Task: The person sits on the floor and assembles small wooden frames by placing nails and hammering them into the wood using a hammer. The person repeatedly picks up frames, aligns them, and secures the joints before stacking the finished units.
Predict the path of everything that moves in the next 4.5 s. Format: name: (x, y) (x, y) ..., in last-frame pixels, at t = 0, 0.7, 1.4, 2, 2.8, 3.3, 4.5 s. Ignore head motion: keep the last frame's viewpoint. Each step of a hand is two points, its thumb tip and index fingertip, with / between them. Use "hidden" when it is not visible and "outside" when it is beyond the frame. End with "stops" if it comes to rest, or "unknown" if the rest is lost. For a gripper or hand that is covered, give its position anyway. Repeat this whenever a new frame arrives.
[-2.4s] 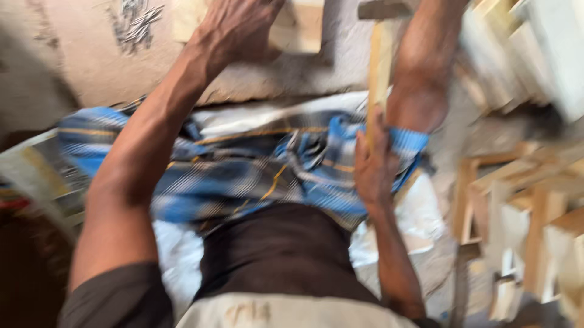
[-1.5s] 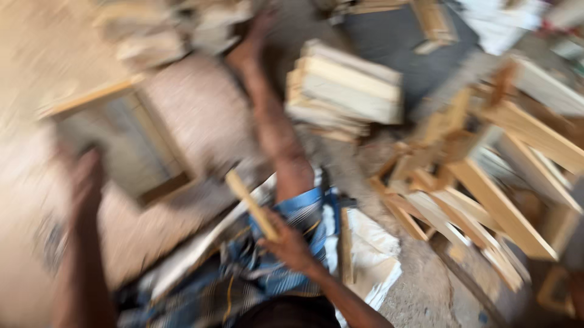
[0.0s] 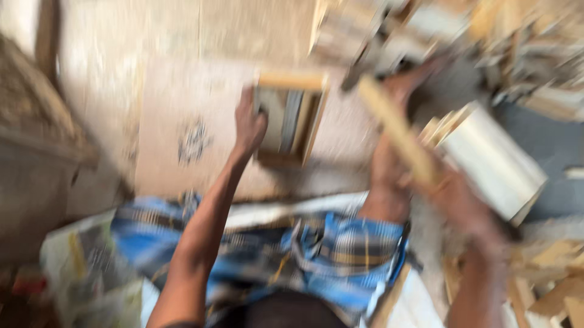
wooden-handled hammer: (394, 128) (362, 217) (362, 217) (362, 217) (362, 217) (362, 217) (393, 170)
wooden box with slatted bottom: (287, 120) (356, 73) outside (436, 24) stops
open rectangular wooden frame: hidden hidden hidden outside (536, 148) (290, 179) (291, 130)
left hand: (259, 114)/(259, 90) (285, 116)/(277, 90) (260, 189)/(254, 176) (274, 201)/(275, 191) (291, 172)/(289, 162) (266, 153)/(257, 162) (301, 131)/(299, 110)
right hand: (397, 166)/(418, 127) (323, 155)/(314, 136) (376, 11)/outside (543, 220)/(566, 223) (476, 200)/(491, 191) (316, 205)/(315, 198) (362, 209)/(385, 188)

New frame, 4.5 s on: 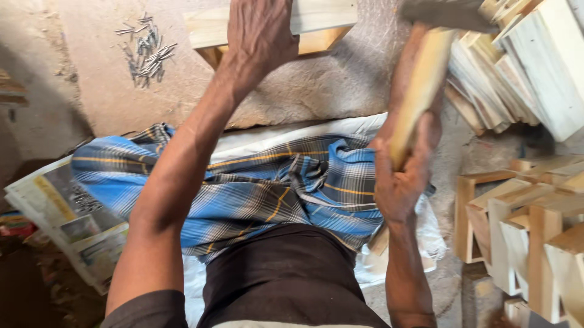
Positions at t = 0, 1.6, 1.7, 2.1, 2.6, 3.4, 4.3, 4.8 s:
wooden-handled hammer: (422, 87) (328, 166) stops
open rectangular wooden frame: (272, 29) (289, 53) (270, 73) (291, 58) (271, 58) (277, 30) (265, 60) (258, 79)
pale three-slat wooden panel: (552, 64) (552, 64) (552, 64) (552, 64) (552, 64) outside (255, 47) (257, 39)
left hand: (290, 25)/outside (257, 80)/(249, 58) (260, 70)/(251, 50) (239, 72)/(227, 64) (222, 61)/(207, 72) (222, 52)/(206, 54) (205, 63)/(175, 51) (211, 85)/(201, 66)
right hand: (372, 140)/(405, 113) (346, 118)/(351, 98) (328, 100)/(330, 93) (350, 71)/(352, 77) (431, 89)/(433, 93) (567, 138)/outside (306, 21)/outside (319, 70)/(317, 48)

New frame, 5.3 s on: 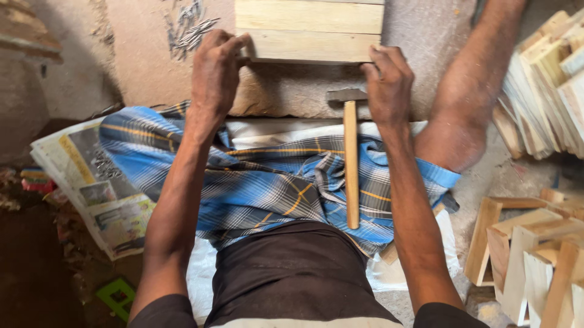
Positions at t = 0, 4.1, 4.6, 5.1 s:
wooden-handled hammer: (351, 157) (359, 126) (330, 186) (330, 186)
open rectangular wooden frame: (308, 61) (293, 57) (304, 58) (294, 71)
pale three-slat wooden panel: (308, 22) (297, 30) (303, 20) (291, 8)
left hand: (244, 56)/(248, 47) (296, 22)/(300, 10) unknown
right hand: (366, 66)/(369, 48) (343, 168)/(365, 145) (305, 66)/(309, 62) (325, 57)/(330, 56)

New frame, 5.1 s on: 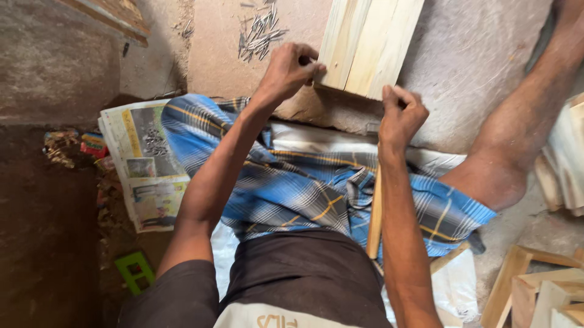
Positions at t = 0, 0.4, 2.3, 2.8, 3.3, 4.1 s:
wooden-handled hammer: (375, 200) (375, 200) (375, 200) (446, 115) (451, 114) (477, 102)
pale three-slat wooden panel: (370, 38) (363, 43) hidden hidden hidden (356, 57)
left hand: (322, 64)/(318, 59) (315, 60)/(309, 47) unknown
right hand: (385, 86)/(389, 85) (383, 83)/(388, 85) (399, 141)/(420, 125) (411, 156)/(456, 129) (417, 148)/(451, 126) (424, 150)/(454, 127)

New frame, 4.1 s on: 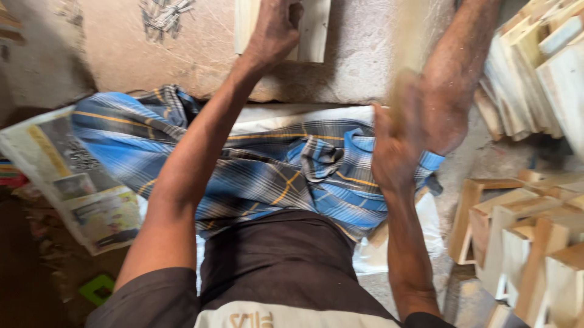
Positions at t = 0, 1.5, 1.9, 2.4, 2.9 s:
wooden-handled hammer: (408, 55) (389, 77) (336, 143) (333, 132) (333, 132)
open rectangular wooden frame: hidden outside outside (301, 9) hidden
pale three-slat wooden panel: (285, 26) outside outside outside outside
left hand: (289, 16)/(298, 10) outside outside outside outside
right hand: (369, 114)/(391, 85) (374, 147)/(391, 125) (337, 157)/(347, 135) (361, 11)/(362, 2) (339, 25)/(350, 19)

